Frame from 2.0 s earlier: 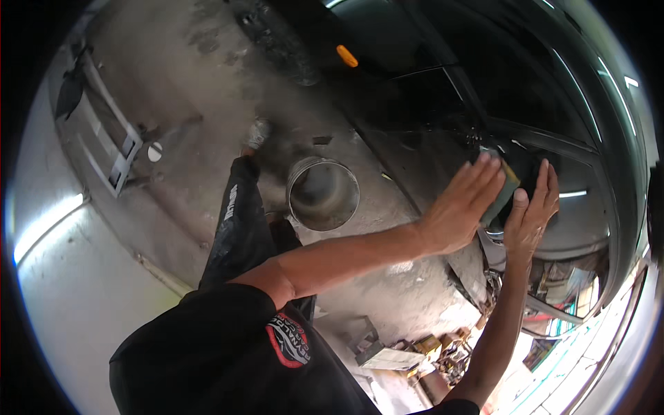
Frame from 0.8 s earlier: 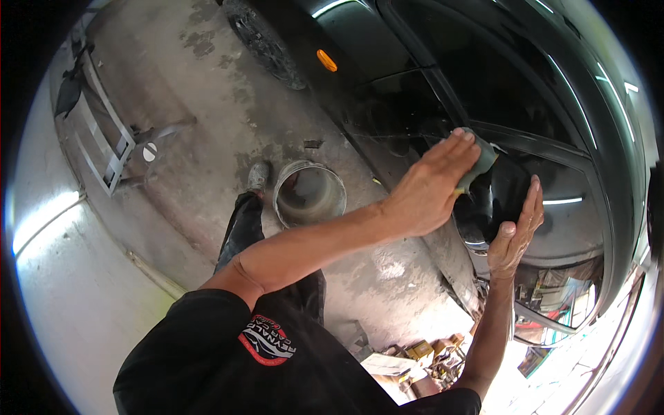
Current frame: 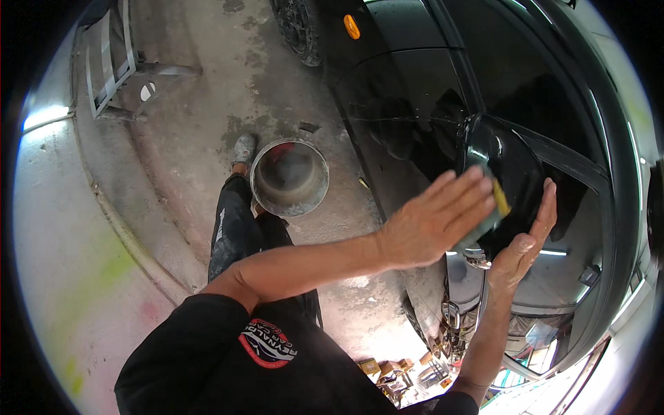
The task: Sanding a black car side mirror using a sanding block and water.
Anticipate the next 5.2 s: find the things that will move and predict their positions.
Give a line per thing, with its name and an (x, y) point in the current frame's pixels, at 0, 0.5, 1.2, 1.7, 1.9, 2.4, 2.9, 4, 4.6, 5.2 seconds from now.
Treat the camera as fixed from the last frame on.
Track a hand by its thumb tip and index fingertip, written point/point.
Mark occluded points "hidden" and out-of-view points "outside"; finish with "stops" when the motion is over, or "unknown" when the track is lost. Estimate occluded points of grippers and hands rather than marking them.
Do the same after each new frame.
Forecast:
yellow sanding block wrapped in grey-green sandpaper: (488, 207) (507, 147) (514, 133) (475, 176) (459, 209) (462, 187) (459, 177) (464, 136) (466, 125) (480, 146)
left hand: (459, 214)/(495, 185) (480, 179)/(510, 138) (493, 152)/(514, 122) (459, 211)/(472, 159) (457, 229)/(461, 182) (457, 212)/(456, 164) (458, 205)/(458, 161) (460, 174)/(459, 132) (462, 156)/(463, 114) (467, 181)/(465, 123)
right hand: (533, 243)/(552, 183) (536, 243)/(555, 182) (535, 243)/(554, 181) (524, 233)/(547, 176) (522, 230)/(545, 175) (525, 228)/(542, 173) (516, 223)/(539, 173) (517, 220)/(541, 174) (522, 223)/(546, 183) (514, 217)/(551, 190)

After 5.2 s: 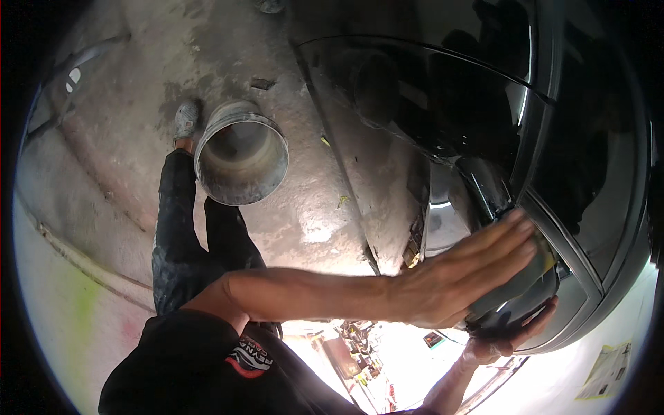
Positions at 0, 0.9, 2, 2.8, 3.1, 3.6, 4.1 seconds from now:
yellow sanding block wrapped in grey-green sandpaper: (519, 275) (534, 301) (527, 247) (530, 266) (530, 288) (547, 226) (545, 237)
left hand: (482, 292)/(520, 253) (507, 304)/(545, 271) (507, 267)/(538, 230) (505, 292)/(544, 245) (515, 313)/(560, 256) (538, 234)/(539, 216) (508, 276)/(553, 226)
right hand: (512, 355)/(557, 305) (510, 358)/(557, 307) (505, 338)/(552, 307) (501, 347)/(548, 314) (499, 340)/(547, 312) (505, 340)/(549, 311) (513, 339)/(554, 307)

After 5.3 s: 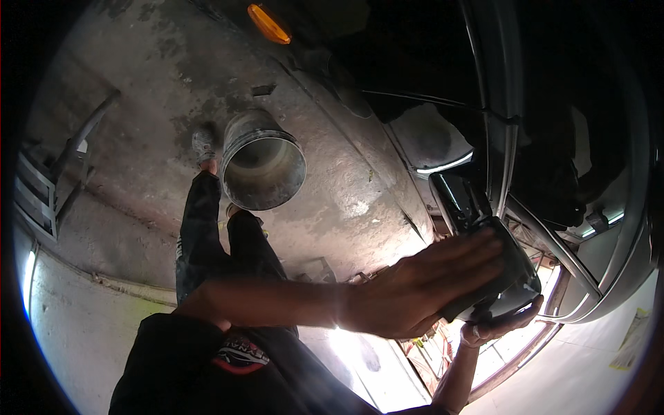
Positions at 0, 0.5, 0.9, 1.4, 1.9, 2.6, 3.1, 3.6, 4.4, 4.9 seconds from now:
yellow sanding block wrapped in grey-green sandpaper: (486, 278) (493, 223) (506, 272) (488, 261) (466, 276) (472, 279) (480, 285) (454, 290) (455, 281) (452, 294)
left hand: (463, 298)/(505, 256) (471, 258)/(496, 231) (484, 277)/(518, 260) (470, 279)/(508, 256) (448, 294)/(478, 259) (447, 294)/(473, 270) (470, 287)/(489, 275) (448, 303)/(460, 274) (444, 306)/(454, 272) (444, 296)/(455, 285)
right hand: (490, 331)/(542, 302) (489, 331)/(541, 299) (487, 334)/(542, 299) (488, 332)/(541, 298) (486, 333)/(542, 302) (485, 341)/(543, 305) stops

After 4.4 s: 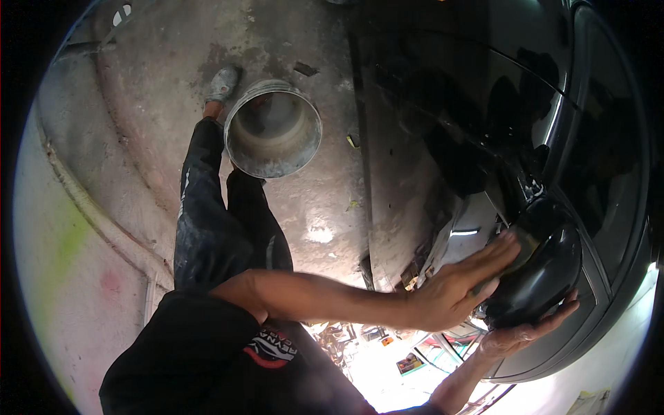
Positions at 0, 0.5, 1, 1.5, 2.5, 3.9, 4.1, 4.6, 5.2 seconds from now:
yellow sanding block wrapped in grey-green sandpaper: (511, 257) (504, 276) (565, 234) (574, 265) (386, 99) (468, 380) (471, 369) (516, 350) (556, 342)
left hand: (493, 291)/(511, 248) (482, 288)/(522, 252) (526, 263)/(573, 223) (549, 267)/(582, 244) (402, 114)/(416, 93) (444, 365)/(476, 358) (402, 352)/(431, 346) (420, 365)/(435, 344) (557, 347)/(591, 318)
right hand: (534, 334)/(577, 300) (532, 336)/(577, 301) (537, 339)/(580, 300) (538, 338)/(580, 298) (413, 191)/(455, 161) (495, 381)/(517, 374) (475, 361)/(503, 363) (509, 355)/(555, 346) (544, 349)/(582, 335)

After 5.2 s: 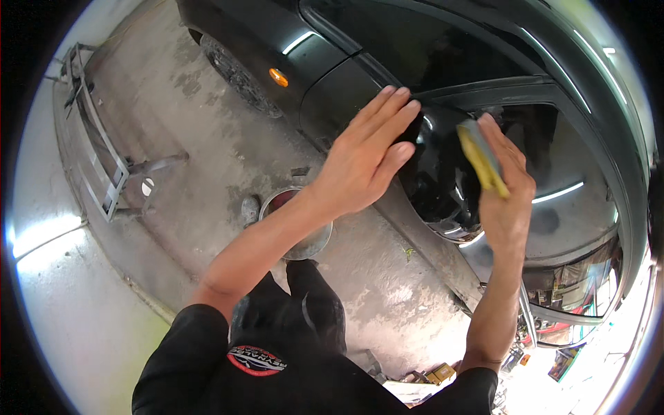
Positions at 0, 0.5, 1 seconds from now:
yellow sanding block wrapped in grey-green sandpaper: (482, 158) (529, 255) (443, 231)
left hand: (406, 148)/(414, 111) (443, 256)/(457, 215) (395, 162)/(399, 126)
right hand: (494, 177)/(488, 126) (524, 256)/(528, 234) (465, 229)/(464, 205)

